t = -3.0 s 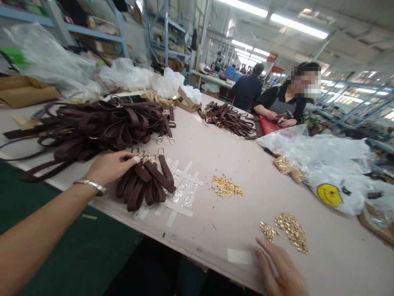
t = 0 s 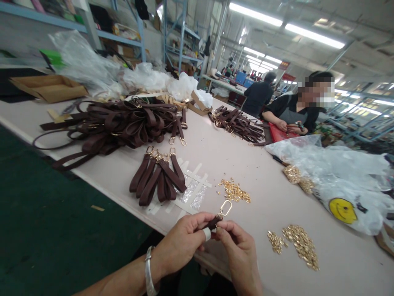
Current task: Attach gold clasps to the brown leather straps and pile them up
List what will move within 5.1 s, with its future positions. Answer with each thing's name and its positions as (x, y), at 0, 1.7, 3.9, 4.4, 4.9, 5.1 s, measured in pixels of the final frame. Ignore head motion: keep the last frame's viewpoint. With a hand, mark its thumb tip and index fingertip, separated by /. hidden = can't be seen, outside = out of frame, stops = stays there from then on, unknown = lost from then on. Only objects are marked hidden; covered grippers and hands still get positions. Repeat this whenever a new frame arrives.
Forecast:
brown leather strap with gold clasp: (139, 174) (139, 174) (139, 174) (139, 174) (128, 177) (122, 179)
left hand: (216, 234)/(225, 221) (224, 233)/(221, 229) (197, 217)/(204, 205) (154, 162)/(145, 155) unknown
right hand: (219, 228)/(215, 231) (270, 231)/(266, 229) unknown

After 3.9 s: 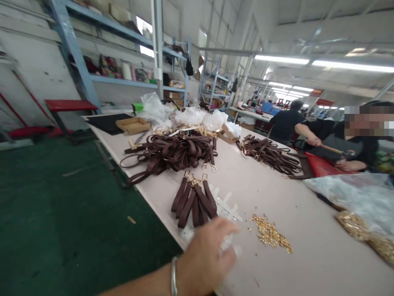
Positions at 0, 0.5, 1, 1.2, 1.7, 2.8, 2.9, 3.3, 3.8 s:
brown leather strap with gold clasp: (179, 196) (179, 196) (173, 196) (171, 196) (200, 222) (243, 263) (246, 268) (250, 268) (249, 267)
left hand: (233, 249)/(239, 237) (191, 184)/(183, 176) unknown

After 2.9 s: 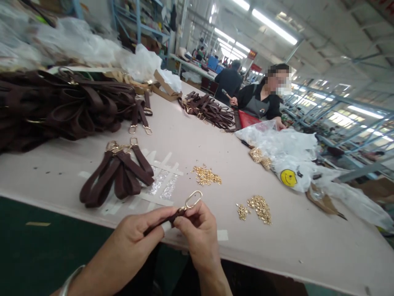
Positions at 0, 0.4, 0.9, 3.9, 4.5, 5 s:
brown leather strap with gold clasp: (172, 219) (181, 215) (180, 215) hidden hidden hidden
brown leather strap with gold clasp: (94, 179) (94, 179) (94, 179) (80, 188) (41, 175) (44, 200)
left hand: (168, 227)/(181, 212) (178, 219)/(185, 207) (186, 228)/(191, 215) (106, 161)/(102, 156) (62, 154)/(72, 151) unknown
right hand: (176, 221)/(187, 218) (227, 207)/(226, 200) (238, 206)/(235, 204) (217, 223)/(213, 215) (191, 175)/(183, 175) (190, 184)/(183, 184)

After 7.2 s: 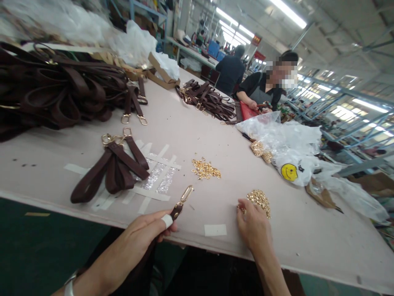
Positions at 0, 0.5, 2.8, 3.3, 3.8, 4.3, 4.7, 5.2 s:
brown leather strap with gold clasp: (175, 213) (178, 217) (195, 265) hidden hidden hidden hidden hidden
left hand: (169, 216)/(178, 223) (181, 227)/(184, 220) unknown
right hand: (242, 210)/(239, 203) (241, 204)/(239, 198) (200, 269)/(196, 246) unknown

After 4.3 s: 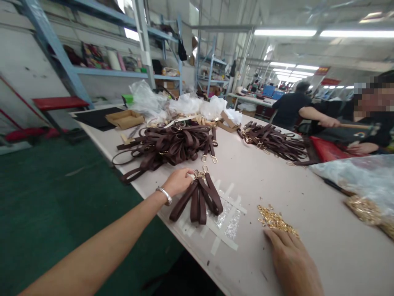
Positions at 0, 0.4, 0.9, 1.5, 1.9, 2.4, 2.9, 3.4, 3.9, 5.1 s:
brown leather strap with gold clasp: (183, 202) (183, 202) (185, 202) (215, 266) (250, 269) (248, 272) (256, 282) (251, 292) (252, 290) (259, 276)
left hand: (196, 176)/(193, 176) (211, 183)/(205, 186) (206, 184)/(208, 176) (237, 244)/(243, 241) (257, 282)/(268, 271) (258, 287)/(272, 276) (257, 294)/(275, 283) outside/(268, 292) (264, 295)/(264, 284) (265, 293)/(269, 287)
right hand: (280, 246)/(267, 234) (275, 244)/(269, 242) (294, 268)/(286, 263) (295, 273)/(291, 268) (264, 286)/(259, 283) (263, 288)/(258, 283) outside/(262, 293) outside outside/(350, 288) outside/(272, 293)

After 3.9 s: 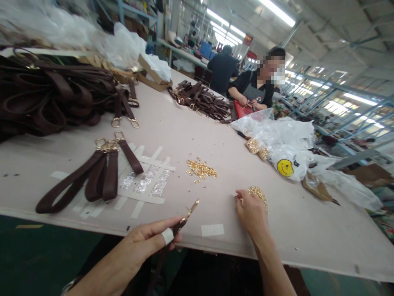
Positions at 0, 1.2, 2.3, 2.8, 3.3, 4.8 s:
brown leather strap with gold clasp: (175, 229) (175, 217) (176, 240) hidden hidden hidden
brown leather strap with gold clasp: (68, 184) (68, 184) (68, 184) (68, 184) (71, 189) (107, 228)
left hand: (174, 229)/(181, 220) (177, 227)/(182, 220) (177, 247)/(178, 246) (147, 213)/(152, 199) (101, 162)/(97, 156) (121, 196)/(129, 191)
right hand: (240, 198)/(237, 193) (186, 226)/(185, 223) unknown

